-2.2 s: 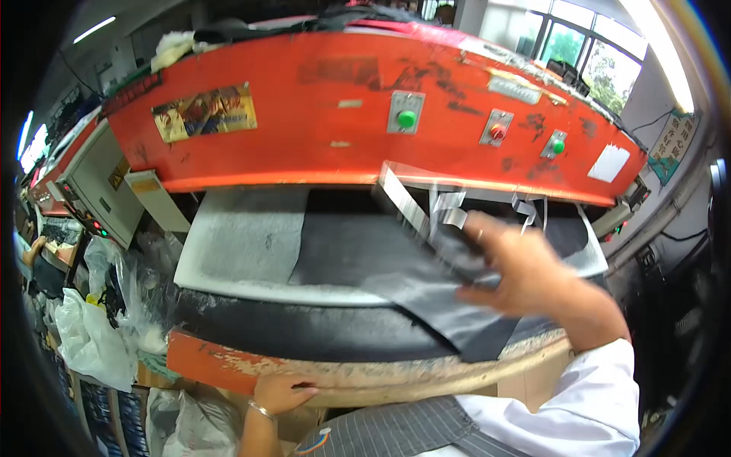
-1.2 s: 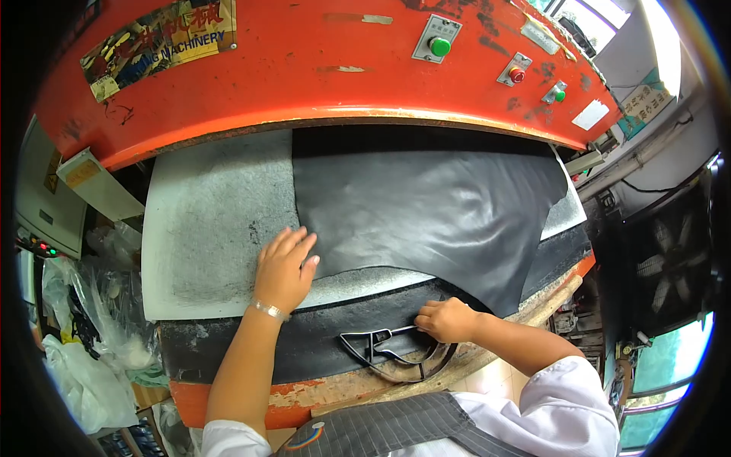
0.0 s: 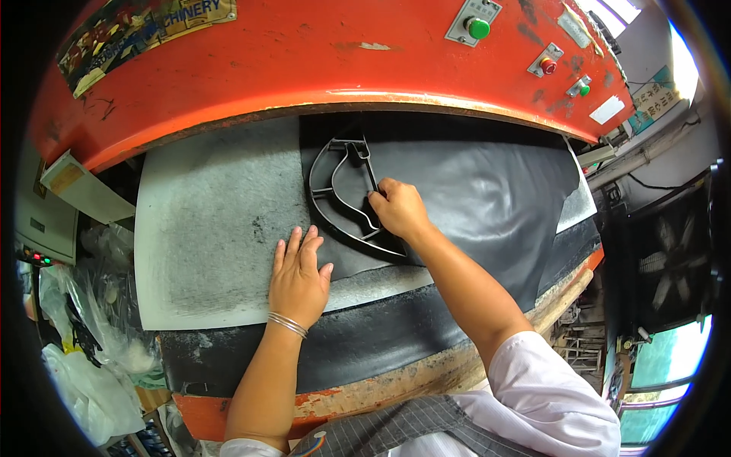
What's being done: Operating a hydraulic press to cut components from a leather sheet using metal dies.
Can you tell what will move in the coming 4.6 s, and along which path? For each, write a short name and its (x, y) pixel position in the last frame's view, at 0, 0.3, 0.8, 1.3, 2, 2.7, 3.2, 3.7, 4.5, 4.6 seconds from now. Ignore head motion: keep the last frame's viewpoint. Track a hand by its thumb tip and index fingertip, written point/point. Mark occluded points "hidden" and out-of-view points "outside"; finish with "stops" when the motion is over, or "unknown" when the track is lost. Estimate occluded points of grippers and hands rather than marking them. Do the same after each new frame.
crescent-shaped metal cutting die: (352, 199) (345, 195) (346, 197) (342, 196) (337, 192) (313, 182) (352, 216) (361, 218) (372, 211) (371, 211)
left hand: (327, 267)/(318, 240) (303, 240)/(294, 211) (298, 237)/(283, 194) (300, 237)/(279, 192) (289, 228)/(273, 185) (267, 220)/(254, 179) (269, 234)/(252, 193) (269, 238)/(259, 194) (284, 223)/(278, 187) (284, 222)/(278, 186)
right hand: (373, 193)/(381, 197) (370, 227)/(381, 191) (393, 257)/(390, 210) (388, 256)/(386, 211) (379, 250)/(377, 204) (325, 174)/(329, 169) (351, 192)/(344, 187) (359, 194)/(351, 190) (380, 254)/(403, 230) unknown

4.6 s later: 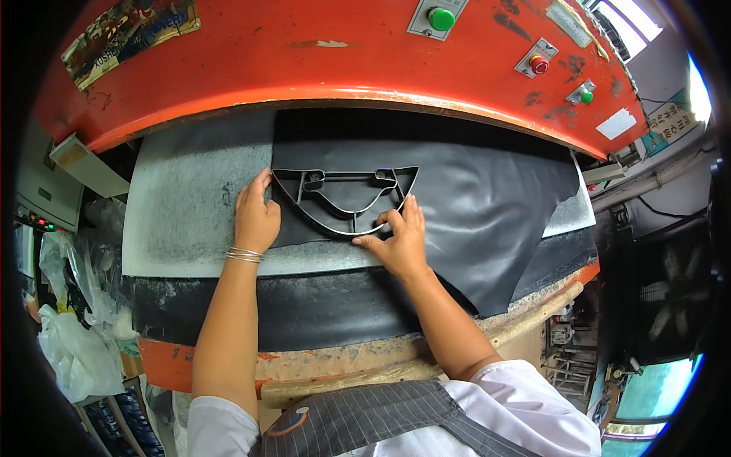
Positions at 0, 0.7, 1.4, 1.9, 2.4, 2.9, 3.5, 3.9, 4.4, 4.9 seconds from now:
crescent-shaped metal cutting die: (346, 199) (334, 197) (307, 192) (307, 192) (307, 192) (307, 192) (307, 192) (303, 246) (290, 404) (439, 410)
sliding press table with wooden handle: (348, 308) (348, 308) (348, 308) (348, 308) (359, 233) (348, 230) (344, 257) (367, 317) stops
curved black leather cutout: hidden hidden hidden hidden hidden hidden hidden hidden (266, 393) (425, 407)
left hand: (267, 203)/(265, 169) (250, 208)/(246, 169) (235, 191)/(234, 179) (459, 111)/(440, 118) (383, 304)/(369, 305) (394, 303)/(380, 310) (390, 354)/(380, 350) (360, 411)/(365, 400) (235, 409)/(269, 347) (371, 401)/(415, 372)

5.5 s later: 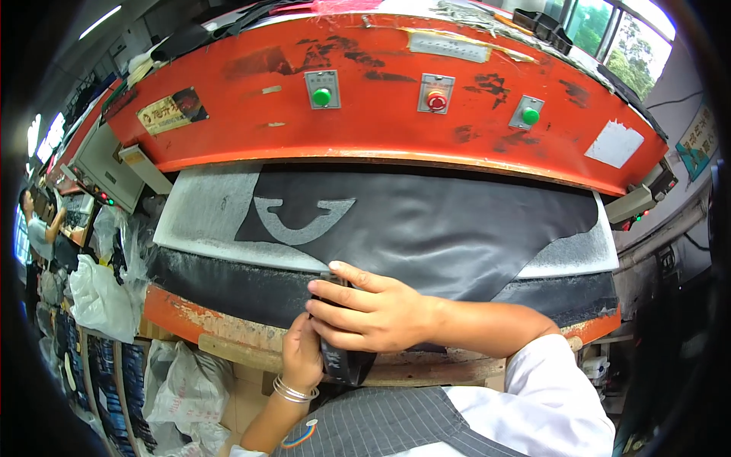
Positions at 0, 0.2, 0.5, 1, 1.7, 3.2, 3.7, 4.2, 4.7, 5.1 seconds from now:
crescent-shaped metal cutting die: (340, 337) (358, 302) (357, 221) (343, 200) (340, 195) stops
curved black leather cutout: (352, 366) (276, 299) (264, 310) stops
left hand: (306, 316)/(325, 315) (268, 293)/(276, 304) (245, 281)/(224, 260) (287, 225)/(284, 214) (280, 215)/(278, 211) (279, 213)/(277, 207) (276, 212)/(274, 206) (278, 213)/(275, 207) (278, 216)/(275, 212) (276, 205)/(272, 199)
right hand: (344, 329)/(329, 319) (379, 255)/(377, 239) (389, 207)/(402, 211) (381, 194)/(391, 201) (377, 205)/(394, 195) unknown

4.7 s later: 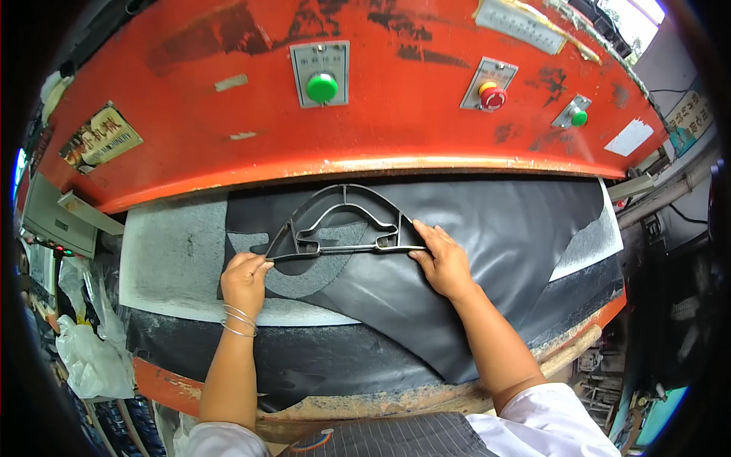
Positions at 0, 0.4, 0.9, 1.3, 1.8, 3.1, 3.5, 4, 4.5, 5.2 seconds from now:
crescent-shaped metal cutting die: (343, 225) (341, 226) (340, 220) (340, 215) (339, 207) (556, 317) (521, 285) (460, 217) (451, 216) (456, 221)
sliding press table with wooden handle: (365, 356) (365, 356) (365, 356) (376, 265) (364, 308) (413, 346) stops
curved black leather cutout: hidden hidden hidden hidden hidden (502, 311) (366, 368) (315, 384) stops
left hand: (269, 264)/(264, 259) (264, 255)/(257, 245) (383, 139)/(356, 158) (377, 349)/(368, 345) (372, 396)/(367, 388) (536, 353)/(536, 336) (367, 390)/(386, 384) (404, 290)/(400, 277) (415, 263)/(412, 242) (417, 266)/(414, 242)
right hand: (412, 253)/(416, 220) (438, 244)/(456, 203) (608, 128)/(618, 129) (407, 363)/(398, 337) (403, 382)/(395, 362) (521, 395)/(529, 360) (536, 340)/(531, 318) (478, 263)/(470, 253) (467, 260)/(451, 244) (469, 258)/(486, 237)

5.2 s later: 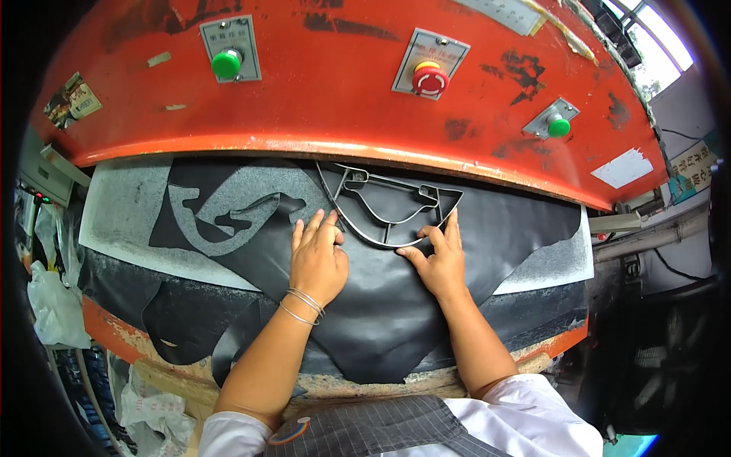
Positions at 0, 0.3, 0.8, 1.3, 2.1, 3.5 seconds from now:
crescent-shaped metal cutting die: (388, 208) (394, 195) hidden hidden (397, 204) (471, 224)
sliding press table with wooden handle: (326, 340) (326, 340) (326, 340) (337, 244) (334, 313) (334, 313)
left hand: (335, 248)/(336, 222) (298, 183)/(298, 183) (287, 196)/(272, 217) (360, 345)/(352, 331) (361, 334)/(357, 311) (272, 369)/(223, 354)
right hand: (399, 251)/(422, 231) (481, 194)/(504, 169) (501, 192)/(524, 166) (392, 338)/(378, 316) (376, 246)/(387, 238) (497, 215)/(496, 219)

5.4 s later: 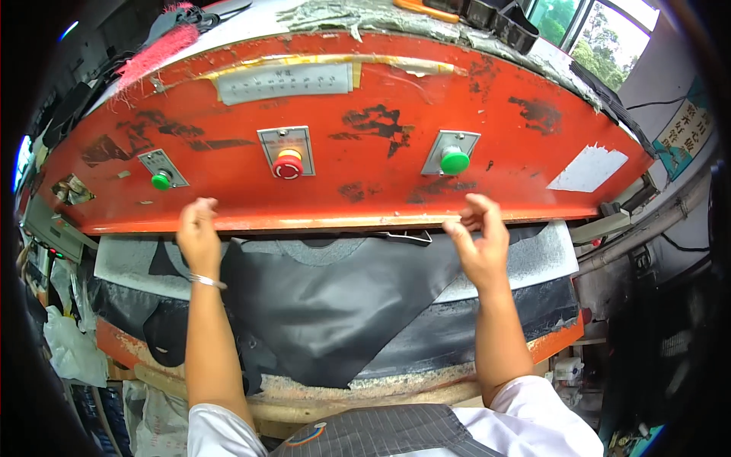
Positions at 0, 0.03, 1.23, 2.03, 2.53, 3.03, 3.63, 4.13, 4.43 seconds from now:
crescent-shaped metal cutting die: (400, 238) (400, 238) (400, 238) (365, 325) (539, 298) (564, 305) (482, 237) (475, 233) (475, 236)
sliding press table with wooden handle: (331, 348) (331, 348) (326, 334) (357, 347) stops
curved black leather cutout: hidden hidden hidden (331, 310) (500, 311) (475, 345) (353, 369) stops
left hand: (214, 213)/(218, 214) (189, 201)/(198, 204) (349, 411)/(341, 401) (287, 286)/(352, 306) (517, 354)/(495, 310) (467, 332)/(473, 328) (394, 307)/(379, 292) (425, 265)/(425, 256) (428, 267)/(427, 257)
right hand: (437, 232)/(461, 204) (442, 217)/(465, 195) (376, 377)/(373, 355) (387, 361)/(371, 352) (485, 376)/(512, 323) (528, 359)/(525, 335) (472, 274)/(459, 262) (481, 265)/(489, 235) (482, 266)/(494, 244)

